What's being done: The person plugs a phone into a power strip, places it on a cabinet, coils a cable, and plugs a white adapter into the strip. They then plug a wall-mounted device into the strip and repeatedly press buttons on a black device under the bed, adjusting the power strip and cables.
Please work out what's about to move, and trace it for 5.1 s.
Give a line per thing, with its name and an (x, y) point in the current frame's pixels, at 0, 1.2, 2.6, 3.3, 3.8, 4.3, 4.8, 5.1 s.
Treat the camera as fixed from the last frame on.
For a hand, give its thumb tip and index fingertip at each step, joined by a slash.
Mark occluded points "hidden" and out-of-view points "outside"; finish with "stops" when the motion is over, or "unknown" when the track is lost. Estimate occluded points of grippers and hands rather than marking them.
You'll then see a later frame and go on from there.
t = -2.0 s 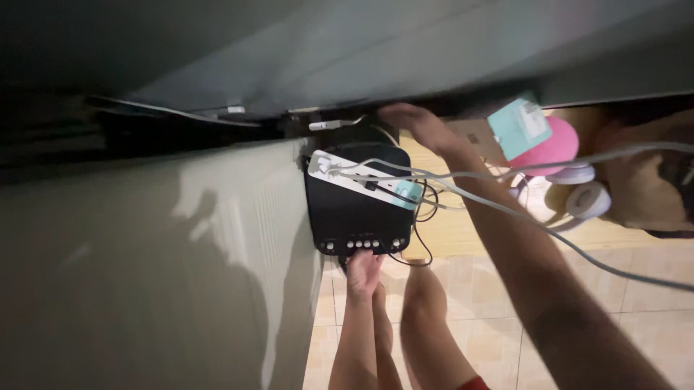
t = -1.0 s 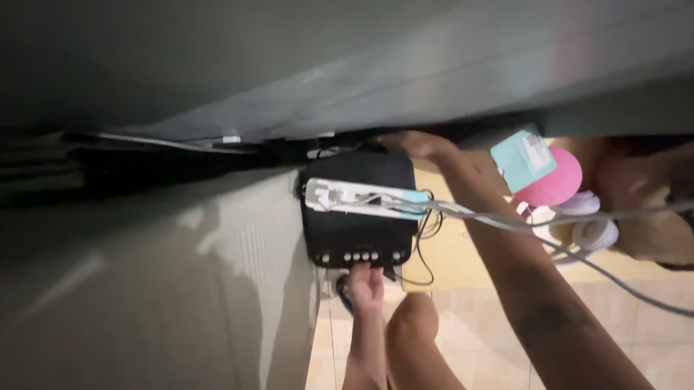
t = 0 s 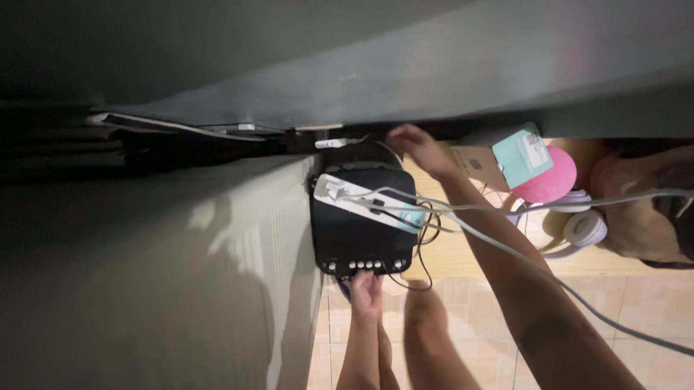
white and teal power strip: (369, 204) (369, 204) (369, 204) (369, 204) (369, 204) (369, 204) (372, 192) (372, 181)
left hand: (372, 271)/(364, 260) (369, 274)/(368, 277) (371, 276)/(362, 261) (367, 271)/(359, 269) (352, 262)/(355, 257) (351, 261)/(355, 255) (352, 290)/(360, 284) (345, 294)/(351, 285)
right hand: (395, 141)/(390, 138) (358, 143)/(361, 140) (364, 142)/(362, 132) (489, 235)/(485, 236) (407, 246)/(408, 233) (406, 245)/(409, 232) (451, 214)/(435, 209) (442, 194)/(430, 198)

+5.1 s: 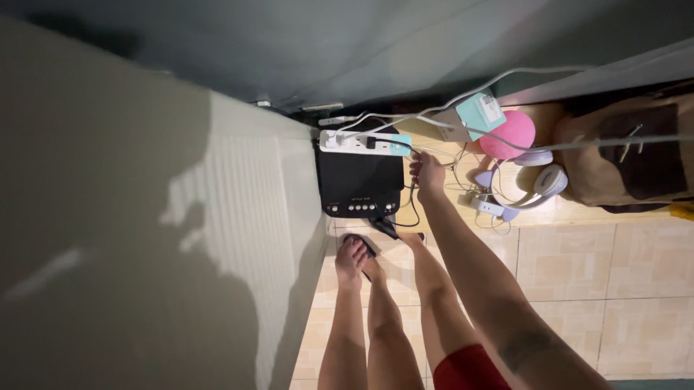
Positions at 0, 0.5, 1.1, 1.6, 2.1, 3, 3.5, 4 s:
left hand: (348, 242)/(353, 238) (362, 238)/(358, 242) (355, 267)/(350, 262) (364, 277)/(359, 270) (360, 306)/(353, 294) (345, 230)/(349, 222) (346, 233)/(351, 216) (352, 259)/(356, 238)
right hand: (424, 154)/(415, 158) (363, 204)/(357, 182) (367, 242)/(365, 208) (386, 256)/(378, 222) (395, 308)/(393, 294) (368, 229)/(368, 230) (370, 251)/(361, 236) (373, 267)/(372, 244)

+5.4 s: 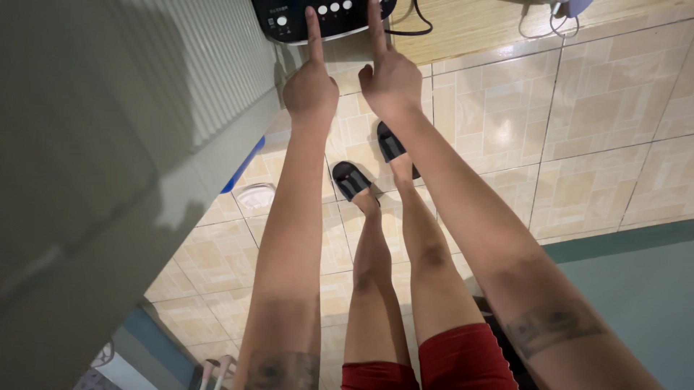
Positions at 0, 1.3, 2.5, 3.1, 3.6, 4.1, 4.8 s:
left hand: (316, 79)/(306, 12) (340, 69)/(331, 7) (333, 70)/(331, 10) (328, 71)/(317, 9) (323, 96)/(311, 39) (382, 236)/(366, 196) (437, 274)/(405, 226)
right hand: (373, 73)/(381, 5) (360, 70)/(350, 5) (371, 70)/(348, 4) (358, 76)/(354, 2) (357, 113)/(354, 51) (437, 214)/(451, 174) (615, 250)/(668, 207)

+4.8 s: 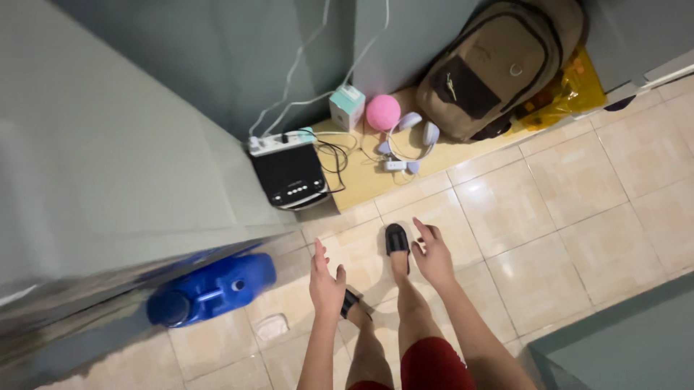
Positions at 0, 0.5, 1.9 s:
white plug adapter with thin cable: (395, 166) (395, 166) (384, 199)
left hand: (340, 269)/(315, 241) (385, 214)/(370, 198) (389, 198)/(387, 186)
right hand: (414, 244)/(415, 219) (400, 175)/(400, 159) (417, 137)/(414, 131)

